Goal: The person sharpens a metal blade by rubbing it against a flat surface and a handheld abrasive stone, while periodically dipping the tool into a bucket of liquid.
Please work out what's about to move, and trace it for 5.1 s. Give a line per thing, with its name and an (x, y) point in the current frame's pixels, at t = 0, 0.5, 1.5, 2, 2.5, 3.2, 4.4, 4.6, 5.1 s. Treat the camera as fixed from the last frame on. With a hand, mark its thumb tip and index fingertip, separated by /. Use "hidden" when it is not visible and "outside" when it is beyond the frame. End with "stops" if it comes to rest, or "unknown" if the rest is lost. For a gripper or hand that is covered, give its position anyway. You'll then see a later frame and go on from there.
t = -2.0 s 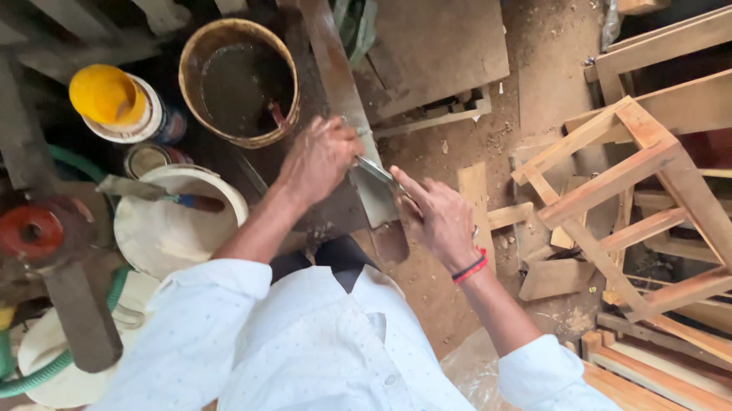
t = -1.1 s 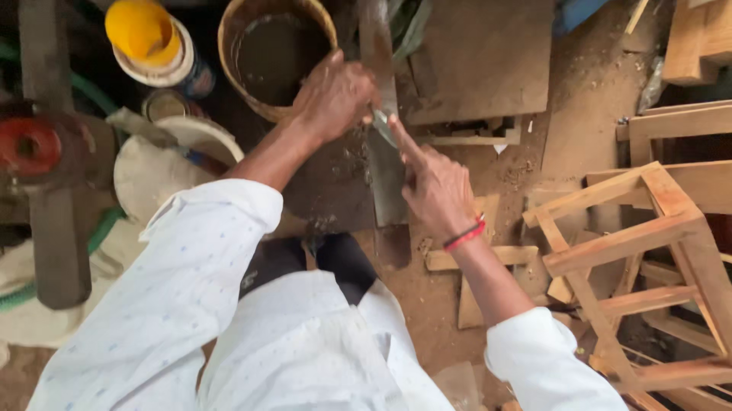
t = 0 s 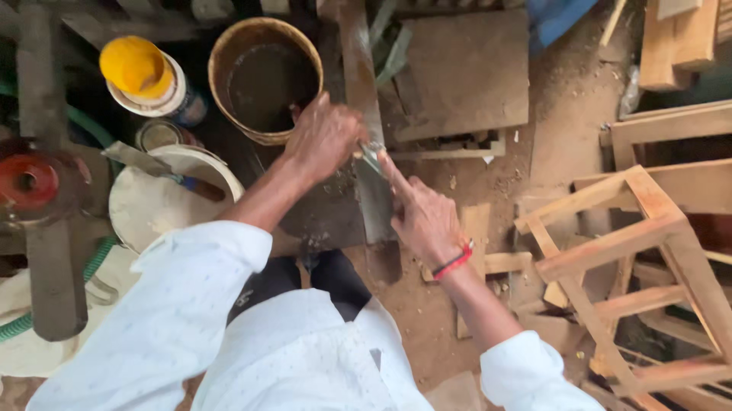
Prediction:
wide chisel with wooden handle: (390, 180) (392, 181) (395, 189) (392, 189) (391, 207) (328, 169) (326, 135) (345, 139) (415, 186)
left hand: (354, 147)/(358, 148) (357, 142)/(368, 146) (360, 153)/(366, 156) (352, 152)/(361, 156) (351, 171)/(357, 175) (299, 123)/(302, 109) (274, 57)/(284, 63) (287, 71)/(292, 76) (283, 72)/(285, 72)
right hand: (402, 213)/(385, 160) (401, 219)/(388, 154) (404, 223)/(393, 160) (402, 223)/(388, 163) (405, 238)/(387, 180) (338, 165)/(318, 135) (321, 142)/(320, 97) (343, 149)/(346, 107) (430, 228)/(414, 177)

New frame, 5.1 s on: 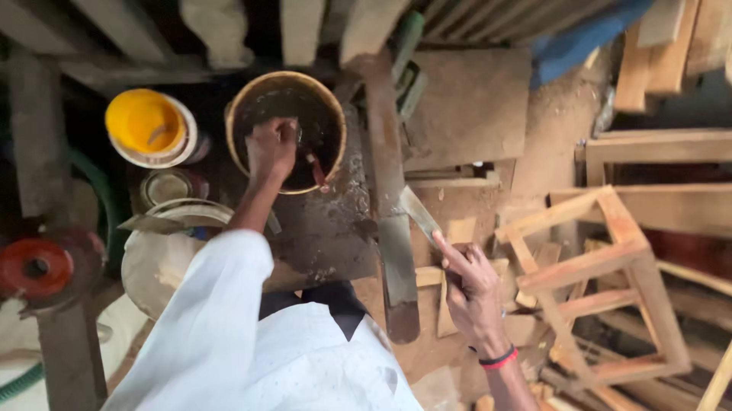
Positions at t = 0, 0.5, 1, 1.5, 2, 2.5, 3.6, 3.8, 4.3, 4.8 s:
wide chisel with wooden handle: (439, 242) (448, 267) (454, 285) (443, 263) (442, 256) (432, 263) (442, 266) (431, 265) (428, 241) (399, 188)
left hand: (287, 124)/(288, 122) (402, 271)/(407, 230) (418, 292)/(422, 270) (408, 269)/(405, 237) (407, 262)/(401, 226) (399, 274)/(392, 238) (414, 279)/(405, 239) (405, 281)/(392, 235) (394, 257)/(380, 215) (365, 195)/(347, 155)
right hand: (458, 280)/(439, 236) (450, 292)/(431, 257) (457, 305)/(436, 276) (449, 284)/(430, 257) (442, 274)/(423, 243) (436, 283)/(416, 252) (448, 291)/(420, 254) (440, 284)/(419, 252) (443, 273)/(416, 241) (414, 211)/(390, 178)

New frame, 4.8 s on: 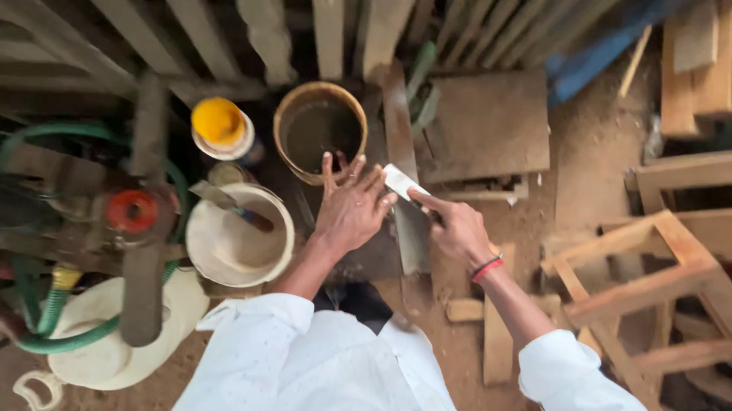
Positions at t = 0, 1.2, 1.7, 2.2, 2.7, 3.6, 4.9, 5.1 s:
wide chisel with wooden handle: (424, 201) (290, 185) (288, 189) (290, 187) (285, 194) (289, 192) (307, 193) (338, 182)
left hand: (393, 197)/(381, 168) (221, 124)/(232, 125) (205, 123)/(224, 125) (206, 124)/(228, 125) (201, 121)/(223, 131) (203, 123)/(228, 135) (228, 130)/(247, 134) (276, 136)/(286, 142)
right hand: (437, 222)/(417, 191) (306, 171)/(292, 179) (302, 180)/(281, 184) (302, 181)/(282, 183) (298, 190)/(269, 193) (300, 186)/(272, 192) (314, 186)/(292, 190) (343, 177)/(337, 180)

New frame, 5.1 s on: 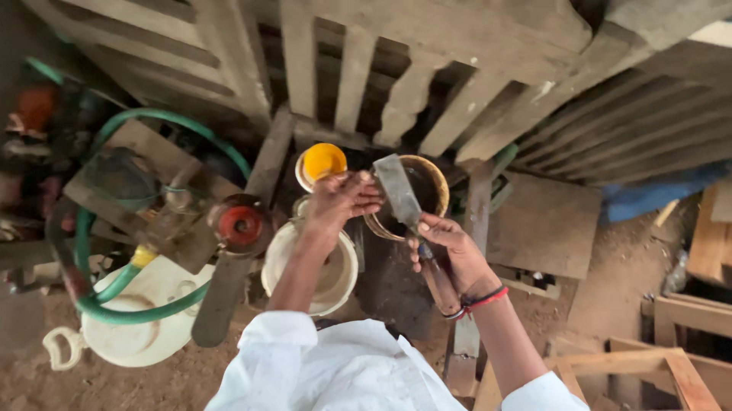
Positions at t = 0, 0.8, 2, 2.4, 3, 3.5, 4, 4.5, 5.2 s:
wide chisel with wooden handle: (415, 229) (429, 230) (434, 242) (443, 251) (460, 244) (448, 254) (446, 249) (441, 263) (448, 260)
left hand: (365, 174)/(370, 180) (415, 201)/(417, 194) (421, 229)/(425, 216) (415, 195)/(417, 193) (417, 187)/(423, 194) (411, 196)/(412, 203) (412, 191)/(410, 196) (410, 196)/(412, 188) (427, 202)/(433, 190)
right hand: (422, 226)/(413, 227) (440, 234)/(427, 227) (442, 267)/(437, 240) (452, 285)/(456, 241) (465, 267)/(460, 238) (453, 270)/(450, 247) (452, 272)/(448, 245) (449, 287)/(431, 262) (458, 282)/(440, 262)

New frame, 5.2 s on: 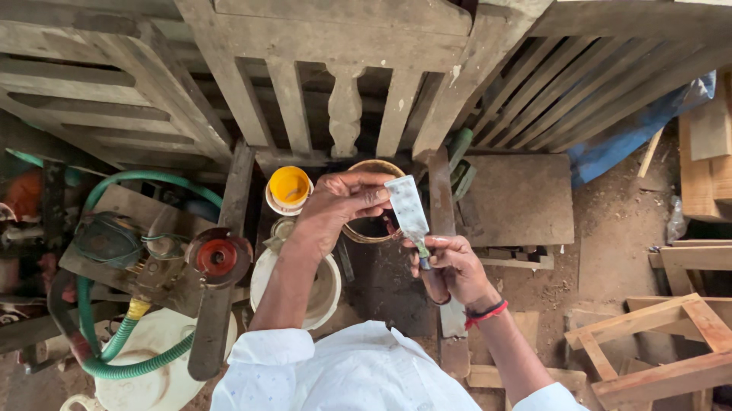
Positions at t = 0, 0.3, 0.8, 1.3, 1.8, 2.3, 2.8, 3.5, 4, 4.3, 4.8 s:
wide chisel with wooden handle: (420, 243) (427, 247) (432, 256) (427, 262) (463, 294) (492, 362) (482, 378) (474, 395) (442, 378) (432, 358) (434, 365)
left hand: (384, 193)/(390, 181) (393, 200)/(398, 182) (407, 205)/(408, 192) (399, 206)/(397, 197) (421, 227)/(420, 218) (475, 372)/(477, 323) (466, 370)/(464, 328) (464, 383)/(462, 337) (433, 368)/(435, 326) (421, 349)/(424, 312) (422, 357)/(425, 316)
right hand: (437, 263)/(416, 248) (440, 264)/(419, 248) (441, 276)/(423, 259) (439, 278)/(422, 262) (469, 313)/(461, 278) outside/(494, 361) outside/(487, 377) outside/(483, 397) outside/(451, 391) (453, 397)/(439, 366) (459, 404)/(443, 376)

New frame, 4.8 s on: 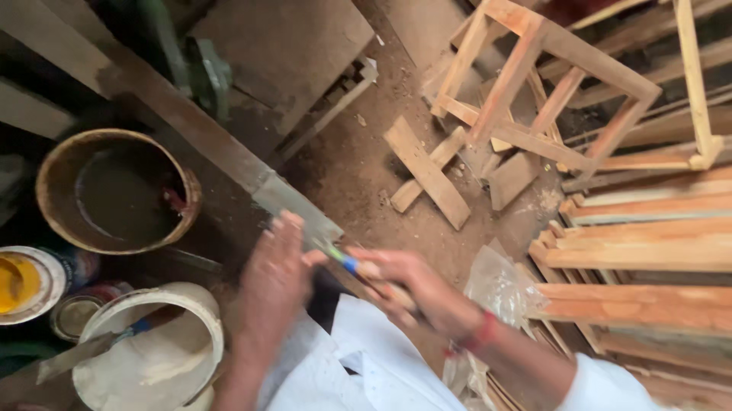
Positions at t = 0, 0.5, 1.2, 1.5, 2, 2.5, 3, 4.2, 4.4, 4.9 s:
wide chisel with wooden handle: (334, 252) (346, 244) (378, 263) (355, 246) (360, 248) (358, 237) (352, 236) (369, 250) (319, 207) (326, 205)
left hand: (322, 255)/(294, 217) (334, 240)/(309, 205) (364, 257)/(337, 222) (337, 238)/(310, 207) (343, 244)/(317, 209) (347, 232)/(316, 198) (341, 234)/(308, 202) (355, 246)/(326, 215) (307, 206)/(280, 177) (312, 203)/(285, 175)
right hand: (372, 268)/(350, 254) (380, 257)/(358, 245) (414, 281)/(395, 266) (389, 261)/(368, 249) (391, 262)/(372, 251) (389, 248)/(369, 239) (381, 246)/(364, 238) (396, 257)/(385, 249) (346, 210)/(332, 207) (353, 209)/(338, 206)

